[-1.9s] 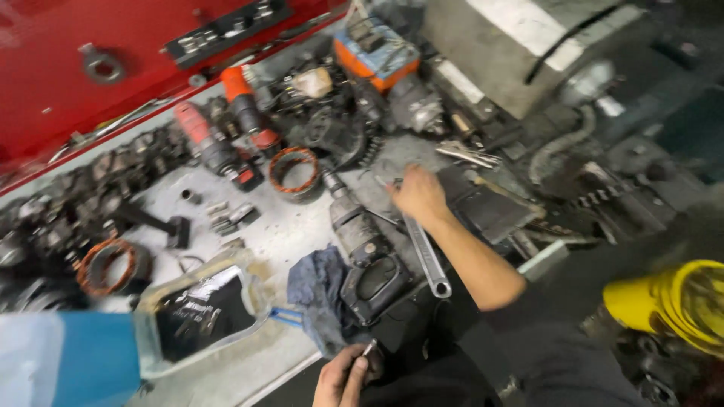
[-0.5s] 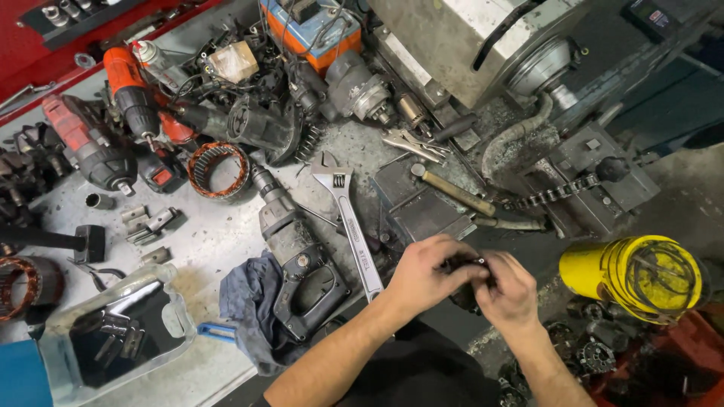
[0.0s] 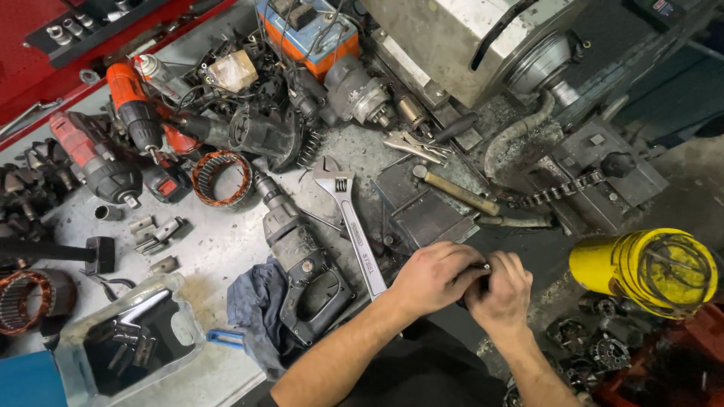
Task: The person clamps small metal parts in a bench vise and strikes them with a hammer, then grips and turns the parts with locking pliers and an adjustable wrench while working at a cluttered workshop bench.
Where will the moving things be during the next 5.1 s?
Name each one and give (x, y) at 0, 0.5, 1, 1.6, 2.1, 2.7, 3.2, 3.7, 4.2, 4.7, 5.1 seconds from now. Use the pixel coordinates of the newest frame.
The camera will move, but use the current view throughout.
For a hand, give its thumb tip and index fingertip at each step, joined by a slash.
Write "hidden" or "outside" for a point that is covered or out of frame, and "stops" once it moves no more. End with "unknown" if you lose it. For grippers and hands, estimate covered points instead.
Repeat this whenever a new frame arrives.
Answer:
ball-peen hammer with wooden handle: (452, 190) (452, 190) (446, 190) (574, 254) (564, 296) (582, 283) (561, 295) (563, 302) (624, 295) (577, 305) (567, 299)
small dark metal part with steel pin: (477, 276) (476, 271) (474, 267) (474, 265) (473, 267) (474, 252) (471, 268) (475, 267) stops
left hand: (478, 277)/(478, 262) (487, 284)/(483, 260) (482, 272)/(482, 261) (486, 283)/(488, 261) (486, 277)/(485, 259) (473, 262)/(486, 248) (486, 276)/(489, 260) stops
right hand: (477, 276)/(482, 261) (501, 211)/(506, 195) (466, 207)/(473, 194) (582, 308)/(567, 295) (573, 345)/(596, 349) (598, 335)/(625, 353) (573, 340)/(601, 355) (566, 345)/(575, 343) (618, 337)/(623, 333) (563, 345)/(574, 331) (561, 337)/(596, 353)

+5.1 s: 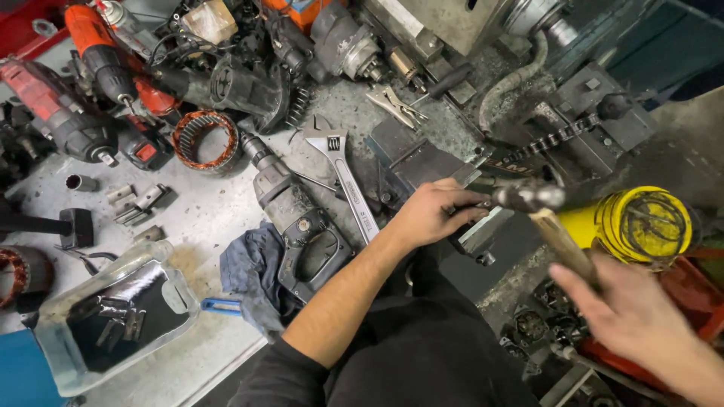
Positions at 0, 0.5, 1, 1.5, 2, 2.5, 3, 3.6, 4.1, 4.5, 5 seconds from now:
ball-peen hammer with wooden handle: (560, 240) (588, 239) (610, 237) (547, 240) (576, 231) (538, 236) (541, 228) (600, 228) (554, 233) (493, 145) (443, 144)
small dark metal part with steel pin: (475, 207) (427, 198) (470, 214) (468, 208) (467, 200) (459, 204) (462, 199) (466, 198) (447, 204) hidden hidden
left hand: (482, 217)/(484, 200) (434, 212)/(449, 176) (475, 222)/(478, 210) (475, 217)/(478, 201) (471, 211)/(476, 197) (467, 212)/(473, 196) (469, 208)/(474, 192) (471, 210)/(475, 195) (466, 220)/(470, 181) (380, 228)/(373, 216) (372, 243)/(328, 229)
right hand: (556, 274)/(588, 287) (571, 287)/(597, 289) (581, 279)/(607, 281) (533, 280)/(564, 282) (552, 262)/(561, 248) (529, 275)/(566, 275) (528, 264)/(554, 259) (547, 262)/(568, 260) (549, 273)/(569, 268) (500, 166)/(522, 162) (456, 165)/(474, 145)

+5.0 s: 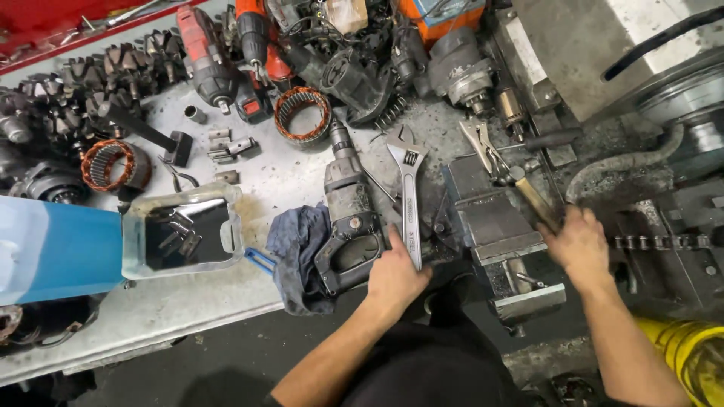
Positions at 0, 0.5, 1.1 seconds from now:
large silver adjustable wrench: (409, 209) (416, 211) (415, 247)
left hand: (427, 270)/(390, 239) (436, 256)/(424, 246) (415, 317)/(415, 277)
right hand: (541, 228)/(569, 215) (601, 347)/(611, 343) (456, 238)/(483, 204)

